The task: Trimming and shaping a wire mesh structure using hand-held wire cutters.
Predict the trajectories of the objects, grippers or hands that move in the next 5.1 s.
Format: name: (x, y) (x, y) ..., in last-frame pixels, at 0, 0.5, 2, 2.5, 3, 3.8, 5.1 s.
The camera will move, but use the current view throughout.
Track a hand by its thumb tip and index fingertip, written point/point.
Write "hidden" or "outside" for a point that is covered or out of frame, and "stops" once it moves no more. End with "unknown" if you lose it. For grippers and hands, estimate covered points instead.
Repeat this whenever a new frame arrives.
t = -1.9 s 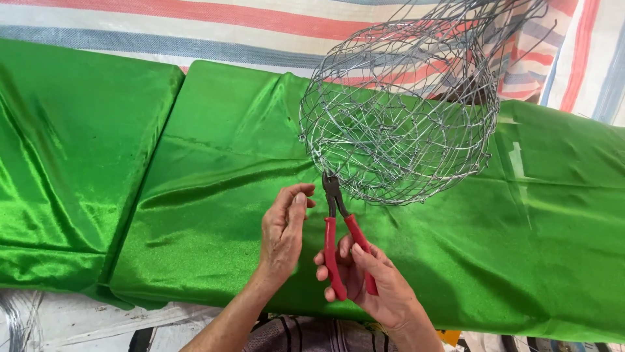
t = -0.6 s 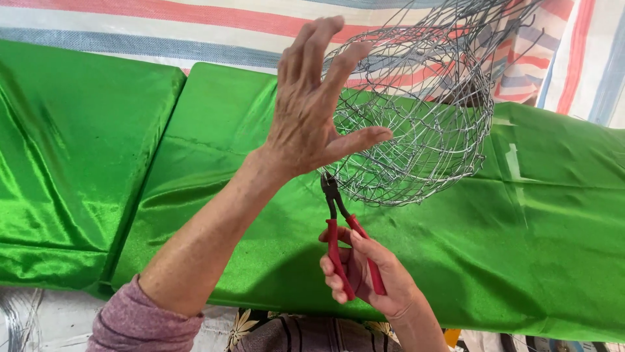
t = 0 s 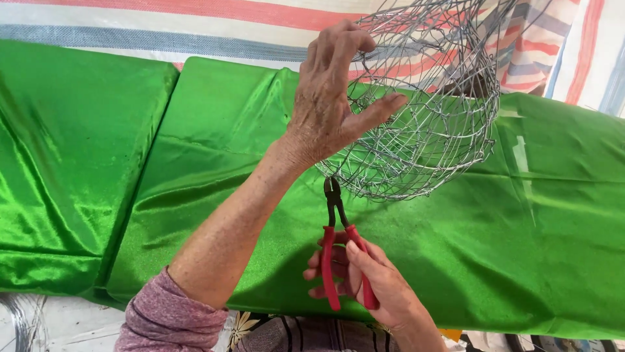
left hand: (403, 96)/(372, 54) (394, 101)/(360, 68) (389, 108)/(351, 70) (393, 106)/(353, 70) (396, 107)/(357, 71) (396, 109)/(358, 72) (389, 108)/(351, 72)
right hand: (348, 243)/(320, 245) (351, 237)/(327, 242) (355, 244)/(339, 240) (355, 237)/(346, 241) (343, 237)/(335, 242) (351, 239)/(333, 234) (339, 249)/(331, 242)

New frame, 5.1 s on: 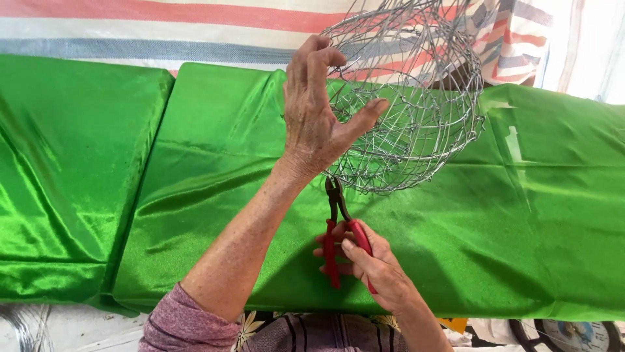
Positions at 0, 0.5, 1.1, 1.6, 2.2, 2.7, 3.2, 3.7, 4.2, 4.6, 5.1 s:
silver wire mesh basket: (395, 101) (394, 102) (395, 101) (394, 101) (411, 104) (394, 101) (392, 103) (382, 83) (365, 121) (398, 122) (371, 117)
red-handled wire cutters: (342, 227) (341, 230) (337, 231) (338, 234) (476, 209) (511, 114) (500, 108) (524, 122) (464, 183) (463, 180) (477, 219)
left hand: (383, 101)/(345, 68) (379, 103)/(339, 72) (380, 105)/(340, 74) (381, 104)/(341, 73) (381, 99)/(354, 59) (331, 86)/(306, 59) (326, 50)/(325, 76) outside/(291, 37) (312, 18)/(281, 57) (377, 99)/(336, 42) (374, 82)/(345, 52)
right hand: (342, 243)/(333, 236) (342, 238)/(335, 244) (340, 245)/(329, 242) (348, 247)/(328, 237) (469, 228)/(458, 219) (503, 120)/(505, 110) (490, 116)/(492, 107) (503, 135)/(511, 121) (445, 201)/(446, 193) (446, 198)/(445, 186) (476, 252)/(459, 231)

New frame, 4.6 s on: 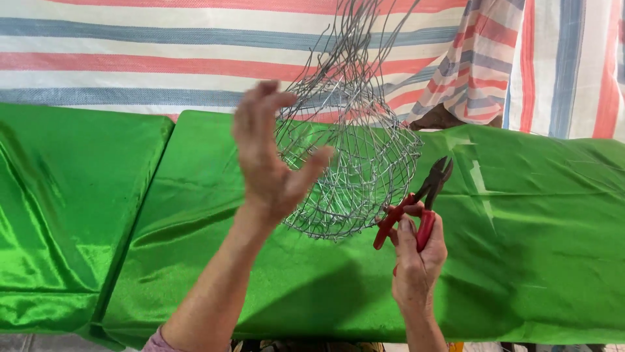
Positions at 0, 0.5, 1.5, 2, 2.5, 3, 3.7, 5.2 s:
silver wire mesh basket: (347, 158) (333, 154) (334, 149) (334, 148) (332, 147) (333, 146) (337, 146) (350, 158)
red-handled wire cutters: (418, 205) (430, 238) (408, 208) (391, 212) (387, 206) (380, 204) (383, 258) (381, 239)
left hand: (327, 142)/(298, 100) (332, 128)/(310, 105) (346, 115)/(322, 92) (347, 120)/(323, 98) (345, 121)/(325, 98) (338, 117)/(321, 100) (327, 126)/(309, 100) (338, 144)/(315, 126)
right hand: (405, 222)/(405, 211) (432, 268)/(417, 250) (421, 232)/(411, 219) (400, 237)/(401, 236) (393, 227)/(388, 197) (408, 225)/(391, 190) (383, 276)/(370, 253) (390, 256)/(369, 240)

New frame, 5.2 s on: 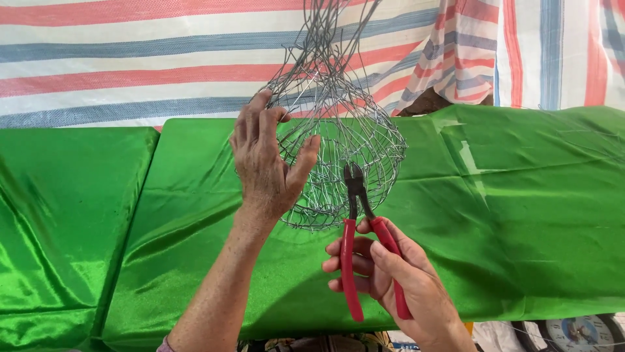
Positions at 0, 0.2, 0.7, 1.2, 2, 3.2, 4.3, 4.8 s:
silver wire mesh basket: (327, 152) (325, 150) (324, 154) (318, 154) (326, 149) (340, 145) (332, 145) (330, 148)
red-handled wire cutters: (364, 231) (363, 228) (360, 230) (364, 233) (370, 245) (406, 243) (402, 224) (403, 226)
left hand: (313, 139)/(289, 123) (313, 139)/(289, 124) (316, 142)/(291, 126) (318, 146)/(292, 128) (314, 136)/(288, 108) (339, 105)/(289, 68) (346, 113)/(298, 74) (346, 111)/(295, 75)
right hand: (373, 247)/(353, 232) (372, 242)/(351, 229) (364, 243)/(346, 233) (359, 248)/(348, 227) (372, 265)/(352, 250) (414, 259)/(393, 249) (399, 237)/(393, 232) (402, 241)/(388, 224)

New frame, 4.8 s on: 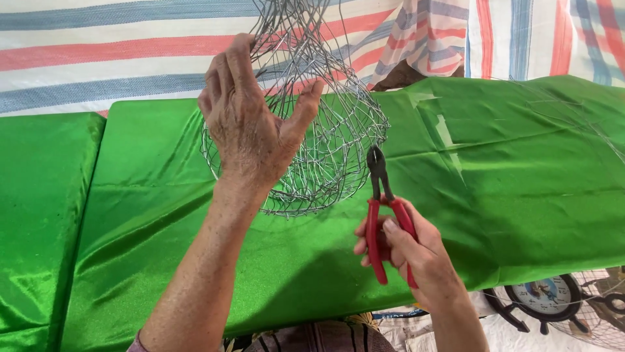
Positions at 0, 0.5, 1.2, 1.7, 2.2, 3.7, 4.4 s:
silver wire mesh basket: (303, 129) (300, 119) (286, 108) (282, 97) (280, 99) (283, 99) (284, 104)
red-handled wire cutters: (385, 209) (369, 248) (334, 248) (313, 239) (319, 243) (313, 232) (318, 232)
left hand: (319, 86)/(256, 41) (289, 53)/(230, 17) (266, 16)/outside outside outside (258, 2)/outside (265, 8)/outside
right hand: (385, 225)/(370, 208) (371, 264)/(358, 257) (338, 265)/(325, 260) (319, 256)/(304, 251) (329, 256)/(311, 248) (320, 242)/(306, 236) (321, 238)/(314, 239)

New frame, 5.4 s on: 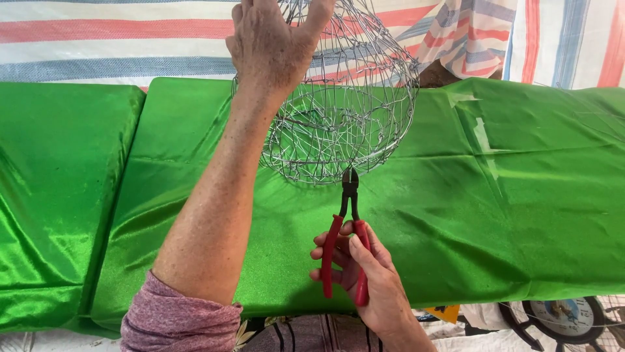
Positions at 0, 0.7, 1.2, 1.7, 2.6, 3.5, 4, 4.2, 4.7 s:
silver wire mesh basket: (332, 95) (333, 95) hidden hidden (343, 114) (338, 88) (296, 100) (291, 102) (293, 120)
red-handled wire cutters: (348, 229) (352, 223) (358, 225) (355, 234) (445, 111) (447, 89) (409, 130) (396, 141) (395, 149)
right hand: (352, 240)/(338, 233) (355, 231)/(341, 226) (363, 230)/(352, 230) (362, 242)/(348, 238) (440, 108)/(440, 106) (436, 101)/(435, 88) (405, 141)/(405, 134) (390, 154)/(391, 146) (388, 161)/(388, 154)

